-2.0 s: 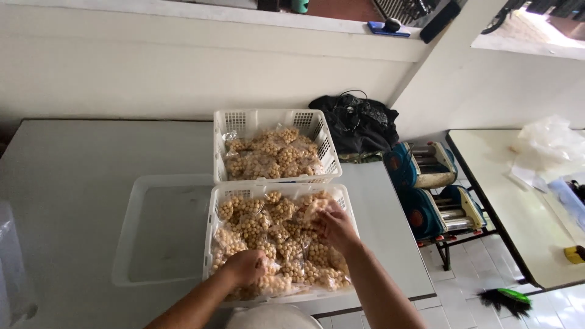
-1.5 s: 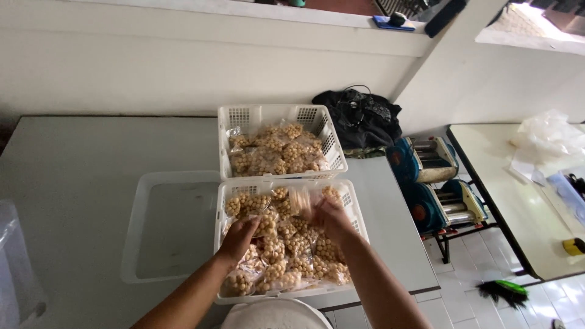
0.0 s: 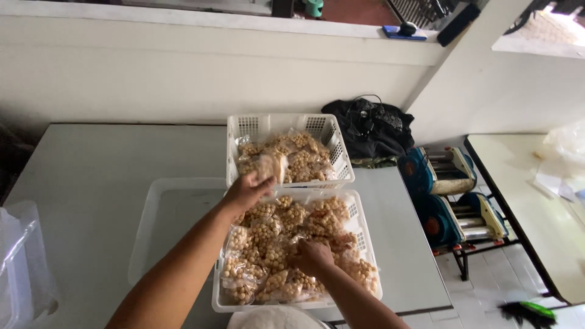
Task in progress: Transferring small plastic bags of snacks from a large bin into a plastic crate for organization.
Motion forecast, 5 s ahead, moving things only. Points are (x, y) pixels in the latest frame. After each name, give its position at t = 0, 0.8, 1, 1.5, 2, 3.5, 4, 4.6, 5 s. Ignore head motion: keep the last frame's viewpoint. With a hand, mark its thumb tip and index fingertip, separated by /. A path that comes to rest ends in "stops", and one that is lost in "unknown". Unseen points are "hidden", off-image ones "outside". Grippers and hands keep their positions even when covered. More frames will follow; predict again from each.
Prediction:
small clear bag of round snacks: hidden hidden hidden hidden hidden hidden hidden (255, 277) (258, 244)
left hand: (274, 181)/(267, 181) (242, 273)/(245, 263) (236, 274)/(238, 272) (265, 203)/(263, 202) (255, 276)/(259, 258) (259, 284)/(256, 267) (255, 273)/(250, 276) (246, 286)/(246, 281) (259, 229)/(262, 233)
right hand: (292, 254)/(300, 256) (307, 215)/(308, 210) (302, 217)/(301, 214) (286, 256)/(290, 229) (299, 246)/(295, 241) (296, 217)/(298, 210) (275, 265)/(278, 257) (327, 193)/(325, 187) (311, 276)/(308, 260)

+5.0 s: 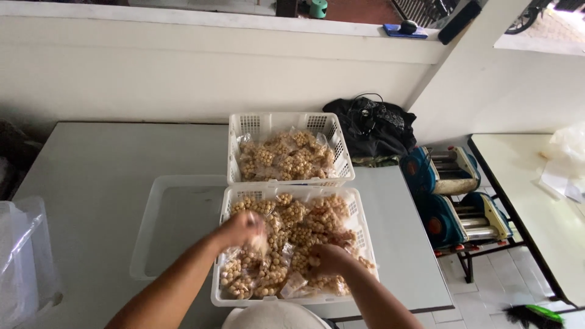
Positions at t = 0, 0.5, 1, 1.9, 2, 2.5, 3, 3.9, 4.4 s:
left hand: (258, 227)/(261, 231) (268, 285)/(270, 266) (268, 261)/(262, 265) (283, 289)/(267, 286) (274, 303)/(268, 290) (267, 282)/(263, 282) (267, 251)/(266, 255) (238, 282)/(244, 276) (259, 260)/(252, 265)
right hand: (309, 276)/(307, 259) (320, 237)/(323, 241) (315, 260)/(312, 238) (315, 207)/(326, 196) (305, 236)/(300, 229) (302, 234)/(298, 221) (279, 270)/(284, 271) (324, 220)/(320, 226) (322, 200)/(323, 202)

